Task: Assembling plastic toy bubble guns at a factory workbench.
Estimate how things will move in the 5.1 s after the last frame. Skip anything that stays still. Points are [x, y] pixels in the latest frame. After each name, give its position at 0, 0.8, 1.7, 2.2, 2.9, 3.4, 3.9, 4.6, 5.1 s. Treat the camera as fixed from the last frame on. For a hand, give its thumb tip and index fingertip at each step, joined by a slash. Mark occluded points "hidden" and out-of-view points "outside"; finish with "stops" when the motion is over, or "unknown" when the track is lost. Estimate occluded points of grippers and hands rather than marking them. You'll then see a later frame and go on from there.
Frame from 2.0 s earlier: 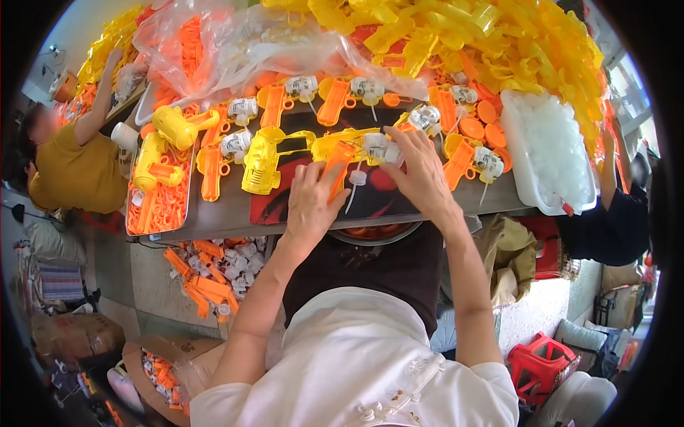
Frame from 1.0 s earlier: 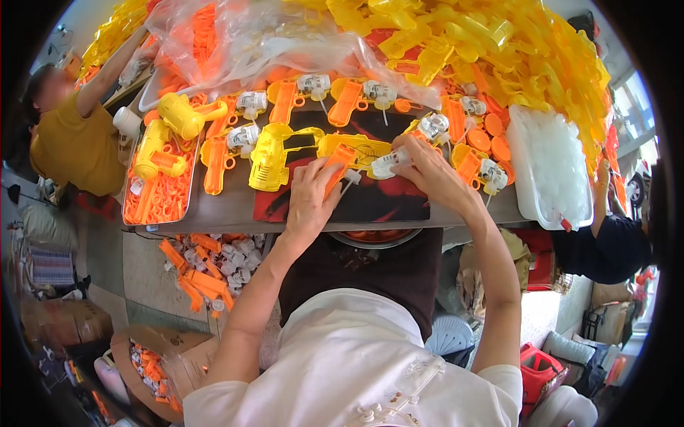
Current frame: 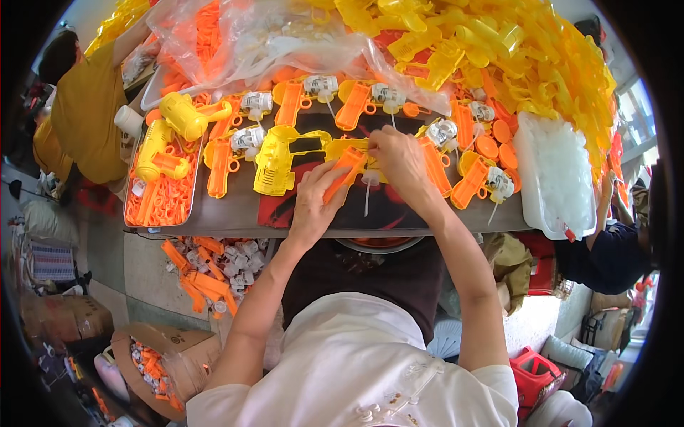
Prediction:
yellow gun shell half with orange grip: [349, 159] [349, 154] [366, 156] [366, 157] [370, 162] stops
white bubble motor mechanism: hidden hidden [399, 173] [394, 162] [392, 149] [388, 144] [386, 147] [356, 138] [377, 158]
left hand: [343, 188]/[344, 169] [348, 182]/[347, 161] [356, 171]/[369, 152] [352, 170]/[370, 153] [360, 165]/[370, 151] [372, 143]/[388, 121] [378, 158]/[385, 129] [364, 150]/[357, 124] [367, 163]/[373, 135]
right hand: [372, 151]/[374, 150] [372, 155]/[372, 153] [405, 191]/[404, 158] [401, 182]/[396, 161] [404, 165]/[403, 146] [397, 164]/[389, 145] [392, 166]/[390, 142] [392, 148]/[389, 140] [367, 165]/[377, 136]

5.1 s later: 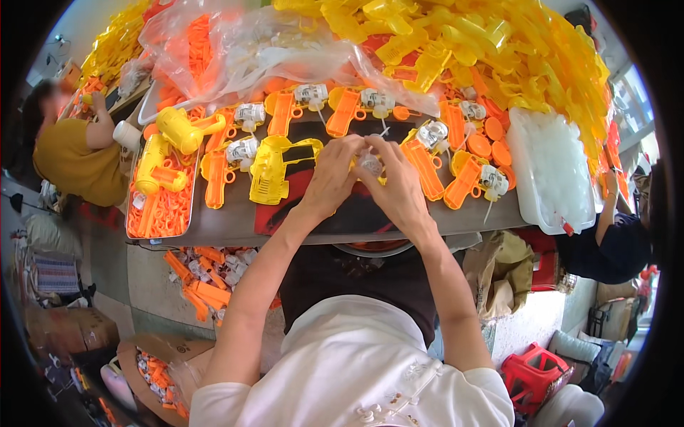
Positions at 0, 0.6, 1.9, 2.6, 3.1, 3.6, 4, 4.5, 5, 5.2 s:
yellow gun shell half with orange grip: [364, 173] [364, 173] [353, 176] [355, 173] [355, 182] [339, 180] [339, 181] [340, 181] [338, 171] [341, 173]
white bubble motor mechanism: [369, 164] [376, 169] [342, 157] [344, 155] [362, 157] [366, 152] [371, 157] [369, 156] [367, 171] [367, 169]
left hand: [359, 169]/[364, 141] [378, 148]/[372, 125] [352, 169]/[346, 139] [353, 169]/[349, 141] [357, 168]/[362, 135] [355, 168]/[367, 139] [360, 165]/[372, 143] [356, 167]/[372, 142] [337, 158]/[343, 145] [350, 173]/[349, 166]
right hand: [359, 171]/[368, 142] [373, 181]/[379, 160] [365, 178]/[372, 173] [362, 182]/[362, 176] [371, 198]/[371, 161] [363, 191]/[386, 135] [367, 187]/[389, 133] [357, 187]/[385, 130] [368, 197]/[378, 157] [373, 197]/[376, 163]

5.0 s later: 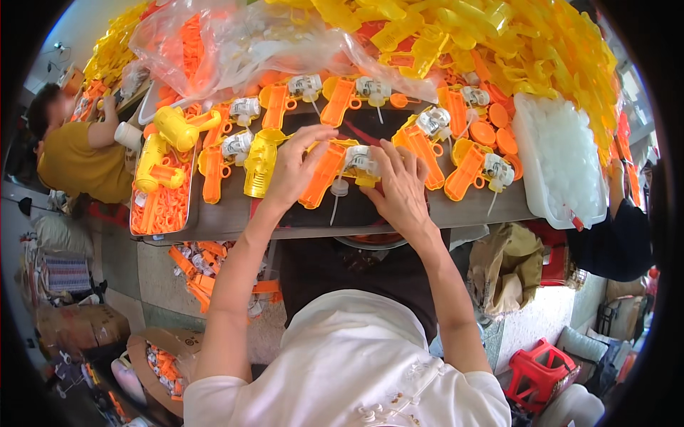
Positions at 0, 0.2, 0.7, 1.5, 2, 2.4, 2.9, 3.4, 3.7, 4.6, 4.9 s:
yellow gun shell half with orange grip: [332, 162] [335, 164] [335, 152] [317, 168] [341, 154] [339, 157] [336, 164] [339, 162] [338, 168] [326, 162] [326, 162]
small orange ring trigger: hidden hidden hidden [328, 143] [375, 195] [379, 196] [343, 181] [344, 187] stops
white bottle cap with tube: [339, 188] [339, 188] [342, 195] [346, 206] [353, 186] [338, 172] [330, 168] [335, 169] [335, 163] [353, 190] [357, 180]
left hand: [330, 150]/[336, 136] [345, 164]/[344, 157] [357, 192]/[361, 177] [339, 198]/[345, 172] [355, 171]/[352, 154] [347, 174]/[338, 162] [339, 171]/[330, 156] [351, 169]/[334, 161] [349, 165]/[332, 157] [349, 199]/[354, 185] [353, 189]/[354, 168]
right hand: [365, 188]/[372, 146] [370, 188]/[371, 152] [374, 174]/[373, 157] [340, 146]/[339, 142] [388, 208]/[391, 202] [383, 210]/[387, 199] [354, 193]/[352, 179] [359, 205]/[349, 182] [368, 163]/[370, 140] [363, 165]/[363, 146] [363, 164]/[362, 144]

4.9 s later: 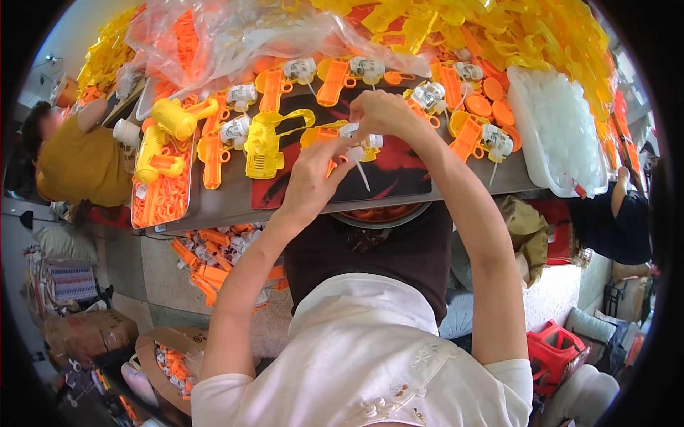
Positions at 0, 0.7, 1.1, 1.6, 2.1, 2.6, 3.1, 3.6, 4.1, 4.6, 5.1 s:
yellow gun shell half with orange grip: [323, 138] [323, 138] [323, 138] [323, 138] [325, 146] [316, 155] [310, 166] [304, 178] [301, 181] [304, 182] [298, 185]
white bubble motor mechanism: [360, 136] [355, 137] [353, 138] [352, 137] [359, 138] [350, 149] [351, 152] [352, 154] stops
yellow gun shell cover half: [265, 143] [265, 143] [265, 143] [265, 143] [265, 143] [248, 139] [296, 145] [338, 155] [329, 155] [333, 162] [334, 162]
small orange ring trigger: [343, 161] [343, 161] [343, 161] [338, 161] [334, 162] [324, 166] [322, 169] [320, 171] [322, 167] hidden hidden
white bottle cap with tube: [355, 155] [364, 155] [362, 156] [362, 156] [368, 156] [362, 166] [354, 173] [346, 180] [341, 178] [340, 184] [337, 184]
left hand: [352, 164]/[351, 143] [350, 168]/[369, 154] [341, 168]/[345, 148] [343, 169]/[349, 152] [317, 163]/[312, 142] [226, 153]/[223, 143] [359, 160]/[357, 148] [323, 168]/[350, 134] [317, 173]/[332, 134] [317, 182]/[333, 141] [313, 183]/[329, 140]
right hand: [360, 141]/[358, 122] [357, 141]/[354, 126] [356, 142]/[352, 128] [353, 145]/[354, 127] [361, 144]/[360, 125] [358, 153]/[355, 134] [368, 169]/[368, 131] [357, 175]/[359, 115] [354, 176]/[355, 117] [355, 179]/[350, 125] [349, 179]/[348, 127]

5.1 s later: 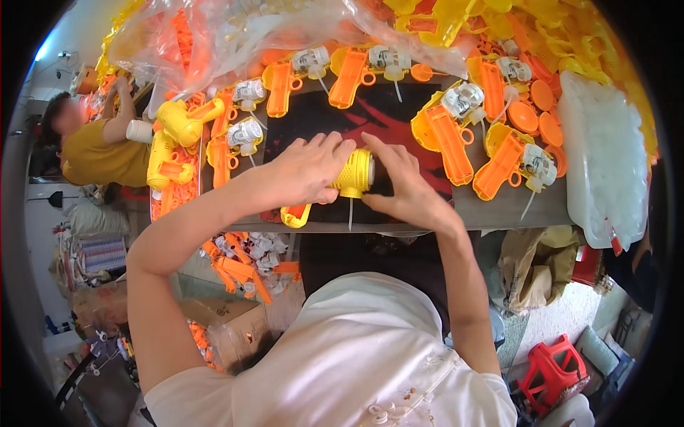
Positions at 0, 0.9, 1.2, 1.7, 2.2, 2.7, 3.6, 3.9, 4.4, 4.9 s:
yellow gun shell half with orange grip: [305, 205] [344, 198] [329, 189] [313, 170] [303, 193] [314, 169] [337, 223] [341, 198] [353, 201] [365, 197]
white bubble motor mechanism: [371, 170] hidden hidden [278, 127] [242, 174] [266, 145] [323, 208] [321, 175] [337, 176] [395, 176]
yellow gun shell cover half: [351, 172] [348, 185] [337, 195] [299, 170] [300, 200] [305, 171] [323, 242] [326, 209] [338, 212] [364, 184]
small orange ring trigger: hidden hidden hidden [327, 174] [314, 199] [321, 176] hidden hidden hidden hidden
white bottle cap with tube: [351, 200] hidden hidden [326, 145] [285, 182] [296, 159] hidden hidden hidden hidden
left hand: [327, 192]/[347, 144] [357, 206]/[347, 161] [339, 216]/[322, 166] [319, 201]/[308, 135] [268, 210]/[258, 128] [294, 181]/[293, 107] [365, 240]/[332, 158] [355, 239]/[333, 146] [367, 239]/[348, 148] [380, 209]/[369, 151]
right hand: [366, 193]/[367, 133] [336, 209]/[342, 153] [359, 218]/[364, 156] [354, 204]/[374, 124] [367, 197]/[367, 154] [367, 197]/[372, 164] [361, 223]/[360, 187] [356, 212]/[361, 173] [365, 206]/[372, 172] [386, 211]/[406, 126]

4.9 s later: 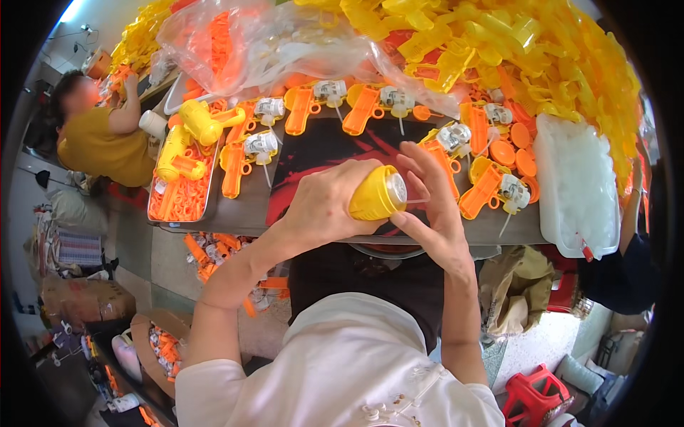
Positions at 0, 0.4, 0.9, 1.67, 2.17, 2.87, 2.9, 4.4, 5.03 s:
yellow gun shell half with orange grip: [374, 200] [390, 196] [339, 183] [347, 195] [351, 199] [352, 193] [351, 191] [346, 233] [344, 191]
white bubble motor mechanism: [397, 189] [411, 185] [315, 139] [326, 172] [335, 179] [339, 169] [336, 167] [355, 175] [332, 161]
yellow gun shell cover half: [371, 193] [387, 190] [325, 175] [333, 198] [339, 203] [342, 196] [340, 194] [334, 231] [334, 187]
small orange ring trigger: hidden hidden [356, 184] hidden hidden hidden hidden [353, 234] [363, 210]
white bottle cap with tube: hidden hidden [355, 163] hidden hidden hidden hidden [361, 199] [362, 191]
left hand: [381, 217]/[377, 166] [390, 210]/[388, 169] [339, 184]/[335, 145] [345, 228]/[353, 159] [354, 218]/[348, 143] [370, 215]/[341, 135] [366, 212]/[338, 131] [342, 197]/[371, 186] [351, 198]/[347, 150]
right hand: [390, 214]/[409, 148] [388, 201]/[393, 159] [376, 220]/[379, 187] [353, 214]/[363, 174] [359, 220]/[370, 183] [369, 213]/[377, 173] [368, 215]/[376, 171] [362, 216]/[364, 184] [340, 219]/[358, 184]

